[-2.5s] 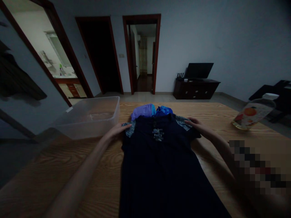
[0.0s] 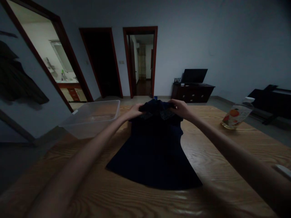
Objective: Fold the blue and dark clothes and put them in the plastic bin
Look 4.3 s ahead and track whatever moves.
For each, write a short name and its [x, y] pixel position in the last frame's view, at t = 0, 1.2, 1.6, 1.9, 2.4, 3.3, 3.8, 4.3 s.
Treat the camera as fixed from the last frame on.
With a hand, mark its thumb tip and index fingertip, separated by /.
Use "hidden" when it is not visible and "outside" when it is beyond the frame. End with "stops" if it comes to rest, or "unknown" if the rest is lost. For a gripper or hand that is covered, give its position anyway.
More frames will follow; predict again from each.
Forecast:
dark navy shirt: [155, 148] [155, 159] [156, 165] [156, 166] [155, 171] [156, 176] [147, 184] [138, 179]
left hand: [146, 113]/[148, 109] [137, 132]/[139, 130] [117, 162]/[125, 164] [128, 163]/[132, 157] [134, 160]/[136, 156] [149, 187]/[152, 167] unknown
right hand: [169, 109]/[168, 107] [181, 135]/[177, 133] [194, 177]/[184, 178] [188, 176]/[181, 171] [185, 158]/[181, 153] [192, 162]/[191, 150] [156, 186]/[148, 160] [224, 143]/[219, 137]

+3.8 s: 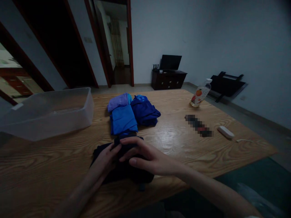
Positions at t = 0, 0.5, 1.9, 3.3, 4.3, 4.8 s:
right hand: [132, 164]/[124, 143] [191, 118]/[187, 114] [200, 122]/[197, 117] [203, 122]/[200, 118] [194, 127]/[201, 117] [196, 130]/[205, 120]

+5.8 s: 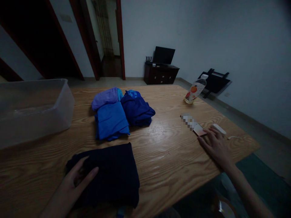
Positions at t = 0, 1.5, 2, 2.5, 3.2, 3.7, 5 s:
dark navy shirt: [107, 176] hidden hidden [87, 178] stops
right hand: [200, 137]/[203, 130] [204, 139]/[206, 132] [202, 139]/[205, 131] [200, 136]/[205, 129] [195, 134]/[199, 126] [198, 133]/[202, 129] [198, 134]/[203, 129]

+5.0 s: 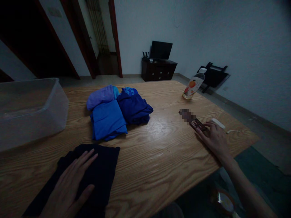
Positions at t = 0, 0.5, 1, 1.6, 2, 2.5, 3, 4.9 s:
dark navy shirt: [82, 179] [82, 179] [82, 179] [82, 179] [82, 179] [82, 179] [89, 180] [22, 112]
left hand: [93, 181]/[95, 157] [93, 181]/[95, 157] [93, 181]/[94, 157] [93, 182]/[95, 157] [94, 181]/[95, 157] [92, 180]/[93, 157] [72, 162]/[73, 150] unknown
right hand: [197, 130]/[202, 124] [196, 130]/[202, 122] [194, 131]/[199, 121] [193, 133]/[196, 121] [192, 129]/[197, 116] [191, 126]/[196, 113] [131, 178]/[109, 182] unknown

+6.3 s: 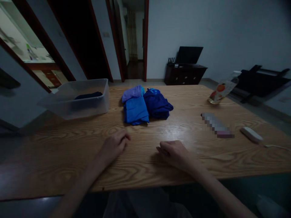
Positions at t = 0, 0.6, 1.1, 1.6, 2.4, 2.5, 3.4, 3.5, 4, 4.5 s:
left hand: [124, 140]/[128, 142] [138, 119]/[132, 108] [135, 118]/[129, 108] [133, 123]/[131, 109] [133, 117]/[131, 110] [133, 118]/[132, 111] [136, 123]/[131, 109] [135, 123]/[131, 109] [133, 123]/[131, 109] [133, 122]/[131, 109]
right hand: [159, 148]/[164, 154] [141, 121]/[137, 112] [143, 120]/[136, 113] [145, 118]/[137, 113] [145, 119]/[136, 114] stops

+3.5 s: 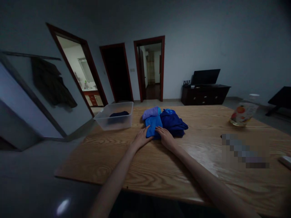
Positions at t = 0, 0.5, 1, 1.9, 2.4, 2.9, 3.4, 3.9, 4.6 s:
bright blue garment: [154, 127] [154, 127] [154, 127] [154, 127] [154, 127] [154, 127] [153, 127] [153, 127] [154, 134]
left hand: [153, 137]/[150, 125] [151, 137]/[150, 125] [151, 136]/[150, 125] [151, 136]/[150, 125] [151, 136]/[150, 125] [153, 137]/[149, 125] [149, 130]/[150, 127] [156, 140]/[153, 126] [150, 126]/[150, 128]
right hand: [162, 136]/[154, 130] [163, 136]/[154, 130] [162, 136]/[154, 130] [161, 136]/[155, 130] [161, 136]/[155, 130] [163, 137]/[154, 130] [164, 134]/[158, 124] [162, 135]/[155, 129] [158, 136]/[157, 130]

